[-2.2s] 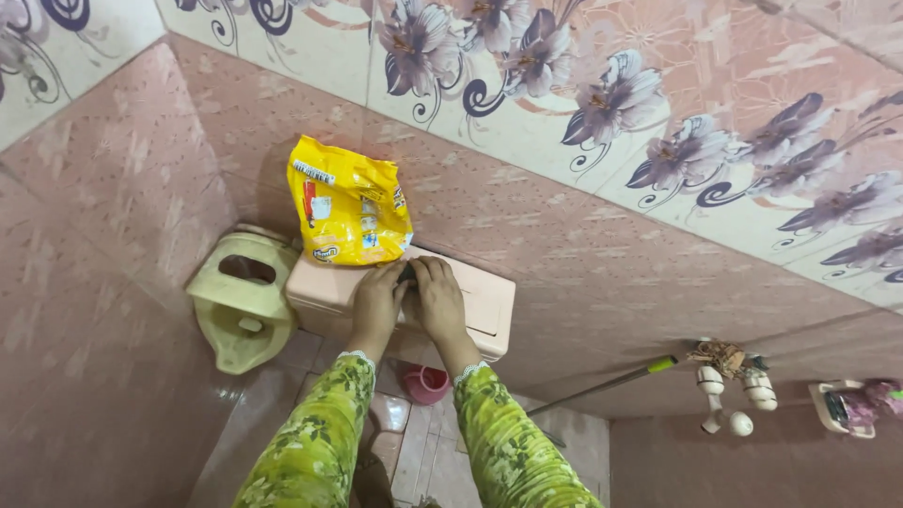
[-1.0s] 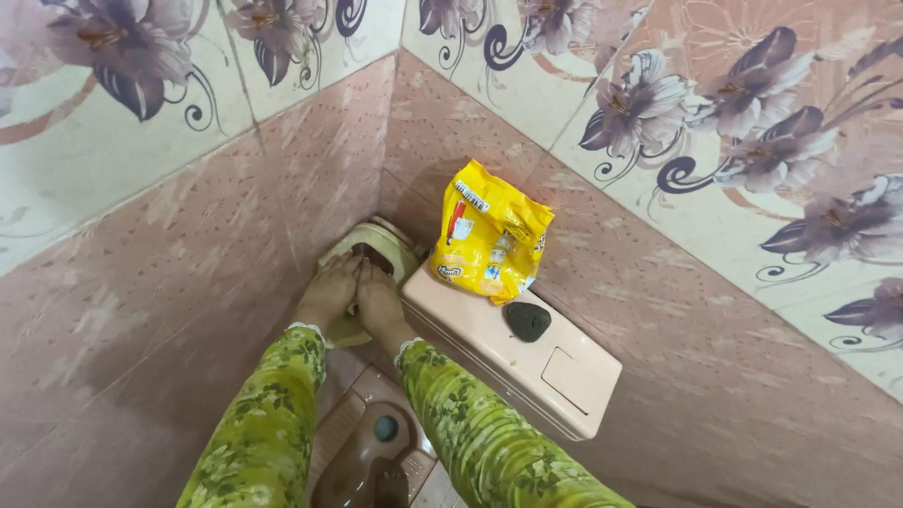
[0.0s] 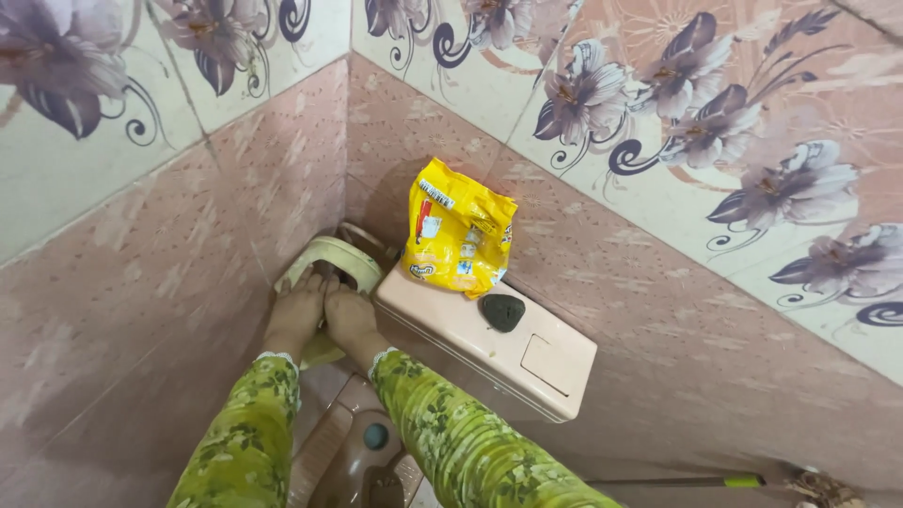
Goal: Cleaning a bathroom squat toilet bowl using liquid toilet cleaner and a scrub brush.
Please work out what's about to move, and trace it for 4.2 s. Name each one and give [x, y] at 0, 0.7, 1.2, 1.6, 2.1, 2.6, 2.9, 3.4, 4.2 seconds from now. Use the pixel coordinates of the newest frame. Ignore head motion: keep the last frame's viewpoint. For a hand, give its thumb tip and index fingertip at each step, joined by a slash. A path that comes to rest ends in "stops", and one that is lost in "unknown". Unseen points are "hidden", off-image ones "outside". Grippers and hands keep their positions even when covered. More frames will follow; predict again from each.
pale yellow plastic potty: [326, 292] [322, 313] [309, 361] [308, 387] [290, 433] outside outside outside outside
left hand: [316, 301]/[329, 281] [308, 319]/[322, 290] [280, 364]/[262, 320] [234, 400]/[210, 408] [217, 445]/[236, 442] outside outside outside outside
right hand: [326, 318]/[333, 284] [329, 337]/[330, 287] [314, 375]/[332, 345] [320, 394]/[341, 369] [308, 442]/[329, 413] [293, 499]/[314, 468] outside outside outside

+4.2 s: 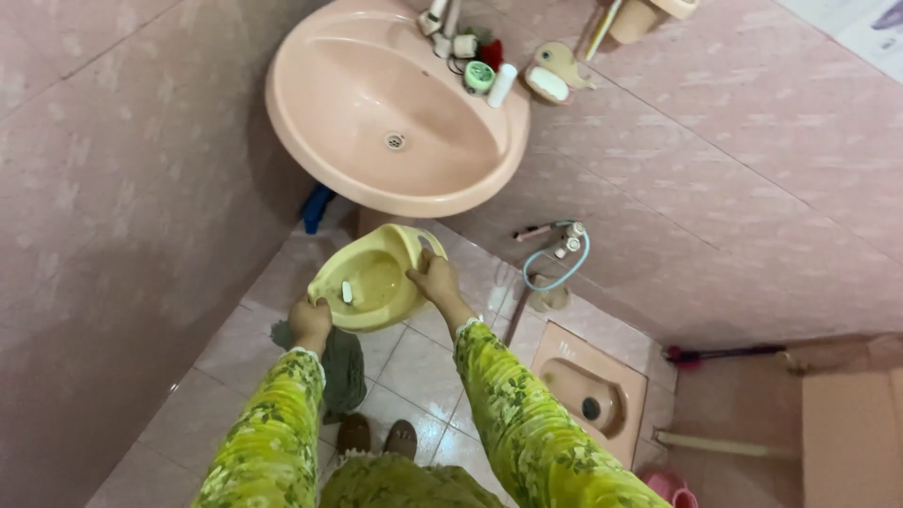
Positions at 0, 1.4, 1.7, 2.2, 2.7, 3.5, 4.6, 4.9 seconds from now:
pale yellow plastic potty: [374, 278] [280, 249] [298, 251] [308, 238] [308, 197] [314, 179] [325, 167] [324, 165]
left hand: [322, 297]/[316, 294] [272, 251]/[250, 238] [300, 238]/[285, 218] [310, 212]/[315, 200] [316, 186]/[325, 173] [325, 177]/[334, 161] [342, 178]/[350, 164] [343, 187]/[345, 161]
right hand: [408, 272]/[420, 258] [305, 248]/[310, 215] [315, 241]/[317, 210] [322, 226]/[323, 201] [326, 200]/[321, 173] [338, 189]/[338, 163] [354, 170]/[357, 156] [357, 172]/[357, 155]

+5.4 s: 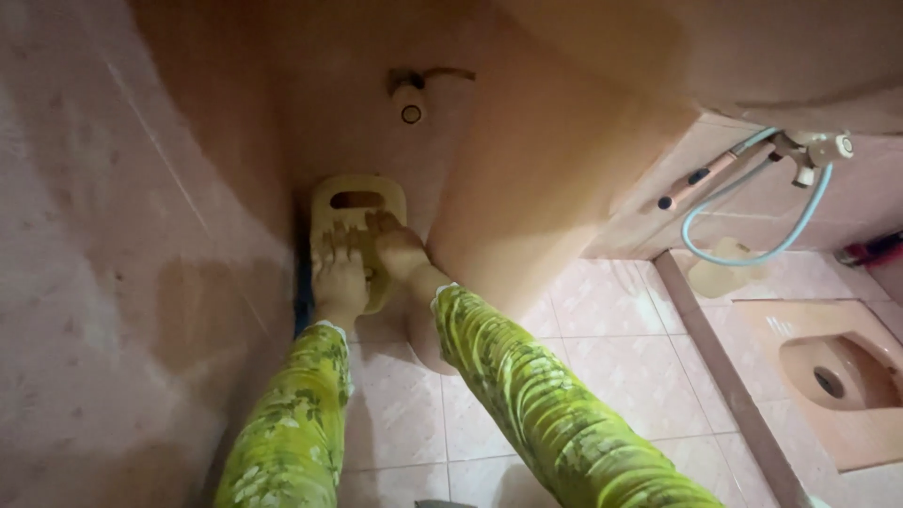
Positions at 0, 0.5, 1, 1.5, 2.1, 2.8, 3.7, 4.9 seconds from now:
pale yellow plastic potty: [357, 237] [362, 233] [369, 253] [369, 253] hidden hidden hidden hidden
left hand: [367, 278]/[353, 239] [381, 283]/[353, 235] [376, 318]/[365, 278] [456, 402]/[452, 355] [634, 468]/[655, 427] outside outside outside
right hand: [383, 243]/[368, 211] [369, 253]/[361, 218] [379, 327]/[366, 281] [461, 394]/[457, 354] [649, 468]/[664, 429] outside outside outside

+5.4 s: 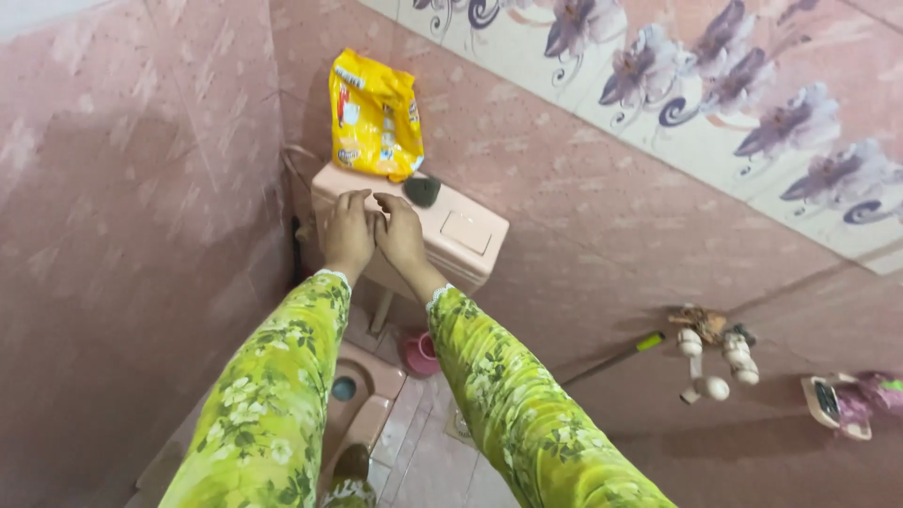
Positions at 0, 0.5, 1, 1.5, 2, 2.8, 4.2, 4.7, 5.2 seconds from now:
yellow detergent bag: [375, 117] [355, 120] [340, 127] [325, 128] [299, 158] [132, 287] outside outside outside
left hand: [372, 217]/[367, 193] [341, 130]/[301, 105] [309, 133]/[303, 126] [291, 132]/[285, 124] [264, 162]/[258, 154] [72, 313]/[60, 304] unknown
right hand: [379, 214]/[377, 194] [367, 140]/[408, 103] [370, 122]/[379, 113] [358, 121]/[366, 112] [334, 152]/[342, 141] [171, 268]/[181, 250] outside outside outside

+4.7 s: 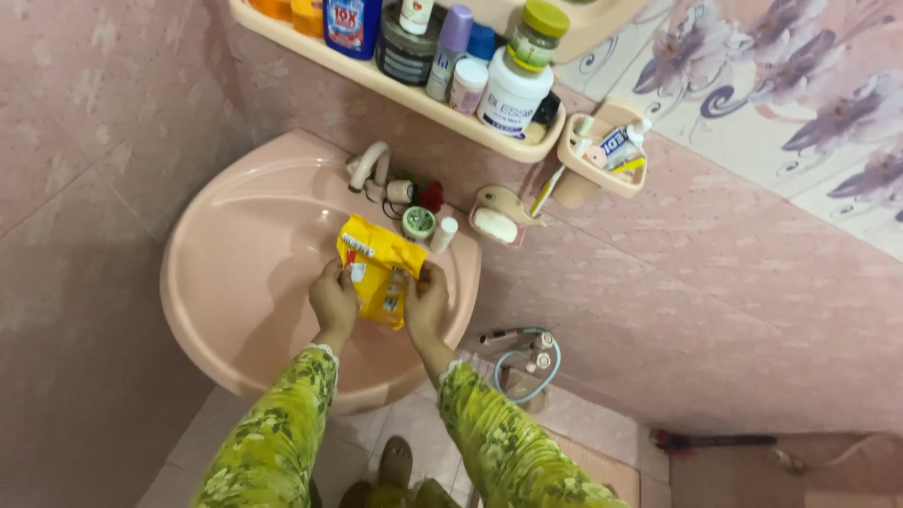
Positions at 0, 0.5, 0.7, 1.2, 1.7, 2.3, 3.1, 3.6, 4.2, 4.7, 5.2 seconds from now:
blue toilet cleaner bottle with red cap: [351, 24] [351, 24] [351, 24] [351, 24] [351, 24] [351, 24] [351, 24] [351, 24] outside outside outside
left hand: [348, 268]/[348, 256] [355, 261]/[356, 251] [355, 260]/[355, 252] [354, 249]/[357, 246] [370, 270]/[350, 247] [372, 275]/[367, 258] [338, 116]/[330, 79] [343, 35]/outside [354, 19]/outside [335, 20]/outside [313, 26]/outside
right hand: [408, 273]/[419, 263] [411, 271]/[418, 265] [407, 273]/[417, 266] [403, 275]/[413, 269] [396, 274]/[413, 258] [383, 277]/[385, 260] [353, 128]/[366, 91] [342, 27]/outside [344, 10]/outside [345, 10]/outside [305, 13]/outside

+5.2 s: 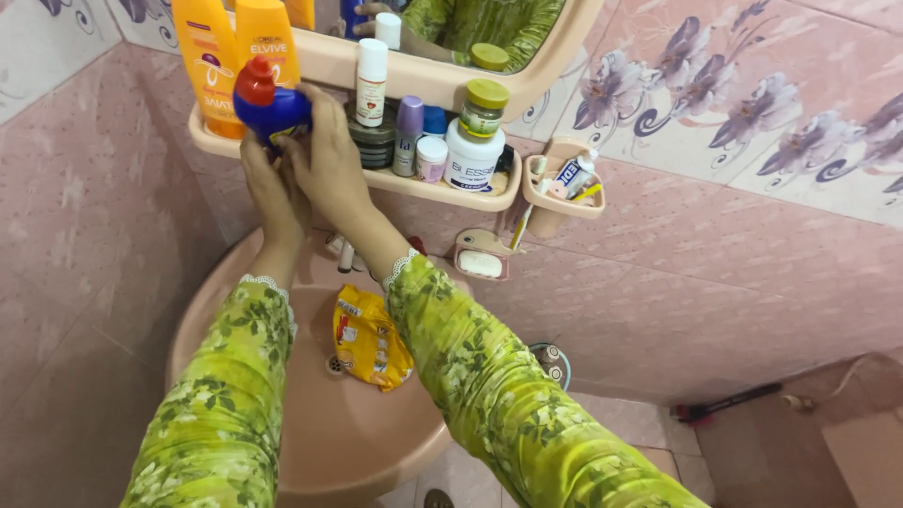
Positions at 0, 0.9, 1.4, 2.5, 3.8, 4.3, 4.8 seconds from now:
blue toilet cleaner bottle with red cap: [274, 111] [285, 212] [393, 278] [745, 489] [666, 473] [642, 483] [634, 490]
left hand: [288, 142]/[264, 119] [298, 234]/[290, 216] [397, 301]/[387, 282] [746, 507]/[738, 470] [659, 484]/[661, 462] [635, 491]/[637, 472] [636, 497]/[633, 481]
right hand: [287, 138]/[303, 84] [292, 229]/[309, 183] [399, 297]/[421, 259] [748, 505]/[787, 497] [676, 476]/[693, 472] [658, 476]/[658, 478] [653, 486]/[654, 482]

